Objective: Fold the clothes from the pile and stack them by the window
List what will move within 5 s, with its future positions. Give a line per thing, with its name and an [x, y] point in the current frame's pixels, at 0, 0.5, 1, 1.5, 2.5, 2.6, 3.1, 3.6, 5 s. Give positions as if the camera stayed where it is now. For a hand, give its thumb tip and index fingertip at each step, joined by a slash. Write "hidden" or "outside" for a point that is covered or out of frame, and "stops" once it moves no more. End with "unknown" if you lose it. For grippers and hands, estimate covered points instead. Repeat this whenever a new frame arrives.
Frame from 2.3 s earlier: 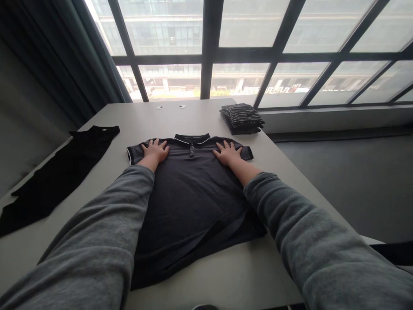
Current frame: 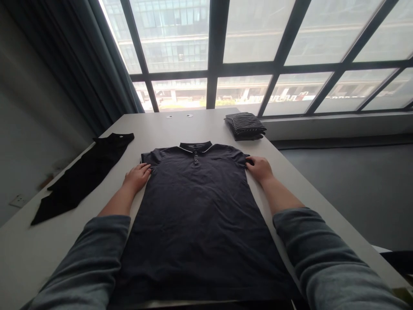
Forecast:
left hand: [149, 169]/[150, 165] [150, 170]/[147, 169] [191, 169]/[191, 165] [203, 162]/[202, 155] [178, 154]/[175, 149] [174, 155]/[169, 149] [155, 159]/[153, 152] [160, 155]/[152, 152] [187, 150]/[183, 145]
right hand: [248, 163]/[246, 159] [247, 167]/[246, 166] [243, 155]/[243, 154] [242, 155]/[244, 156] [235, 159]/[239, 151] unknown

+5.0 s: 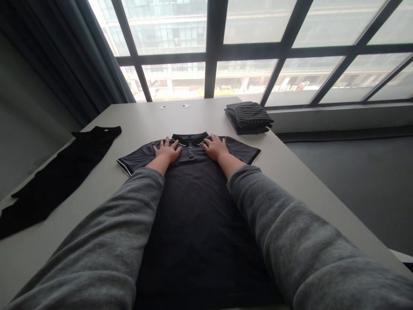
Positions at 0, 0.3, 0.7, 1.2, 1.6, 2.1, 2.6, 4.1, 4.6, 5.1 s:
dark gray polo shirt: [192, 198] [192, 198] [192, 198] [193, 203] [194, 211] [192, 212] [193, 217] stops
left hand: [182, 146]/[177, 140] [174, 161]/[172, 153] [129, 290]/[141, 264] [114, 298]/[119, 292] outside outside/[107, 307] [119, 294]/[128, 285] [167, 201]/[166, 186] [197, 177]/[193, 165] [168, 169]/[162, 160]
right hand: [201, 144]/[204, 140] [211, 154]/[212, 150] [259, 287]/[243, 267] [271, 283]/[269, 287] [280, 297]/[275, 296] [287, 300]/[278, 296] [264, 285]/[251, 269] [204, 204]/[206, 183] [200, 172]/[200, 159] [206, 169]/[209, 157]

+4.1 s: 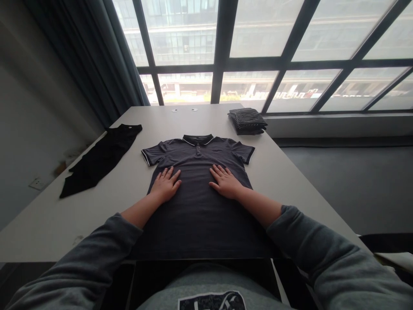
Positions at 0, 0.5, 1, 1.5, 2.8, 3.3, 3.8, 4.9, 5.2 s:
left hand: [180, 181]/[179, 171] [203, 165]/[200, 156] [180, 159]/[175, 152] [208, 173]/[206, 163] [186, 161]/[179, 154] [180, 161]/[173, 154] [192, 167]/[189, 158] [194, 167]/[192, 158] [194, 168]/[193, 159]
right hand: [208, 184]/[210, 170] [206, 161]/[206, 152] [210, 160]/[213, 151] [213, 160]/[213, 151] [212, 160]/[213, 151] [213, 159]/[213, 151] [209, 158]/[212, 151] [219, 161]/[224, 153] [218, 163]/[221, 154]

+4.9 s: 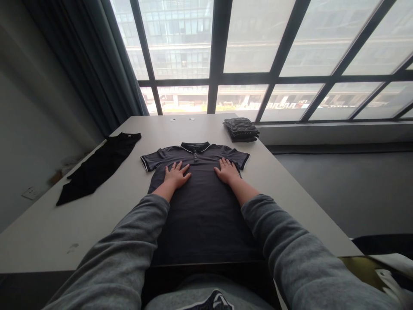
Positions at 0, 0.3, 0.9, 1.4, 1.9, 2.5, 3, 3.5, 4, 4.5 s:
left hand: [191, 173]/[189, 165] [191, 174]/[190, 166] [200, 171]/[199, 163] [180, 161]/[177, 155] [166, 156]/[160, 154] [184, 153]/[180, 148] [184, 153]/[179, 148] [179, 151]/[173, 148] [172, 151]/[172, 151] [167, 149]/[167, 149]
right hand: [215, 167]/[220, 160] [214, 169]/[217, 161] [204, 165]/[207, 156] [204, 163]/[208, 155] unknown

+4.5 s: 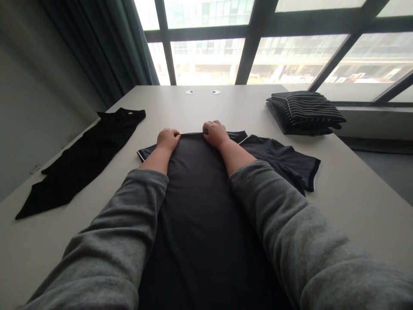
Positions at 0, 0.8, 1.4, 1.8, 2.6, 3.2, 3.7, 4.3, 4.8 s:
left hand: [179, 136]/[180, 135] [176, 135]/[174, 134] [174, 134]/[173, 136] [165, 156]/[166, 146] [159, 153]/[155, 140] [168, 159]/[165, 149] [196, 153]/[189, 141] [249, 146]/[244, 135] [253, 143]/[244, 131]
right hand: [205, 134]/[202, 133] [203, 132]/[202, 126] [200, 134]/[199, 133] [200, 134]/[199, 134] [201, 134]/[199, 135] [199, 133]/[199, 133] [277, 158]/[270, 147] [283, 159]/[284, 151] [285, 163]/[288, 152]

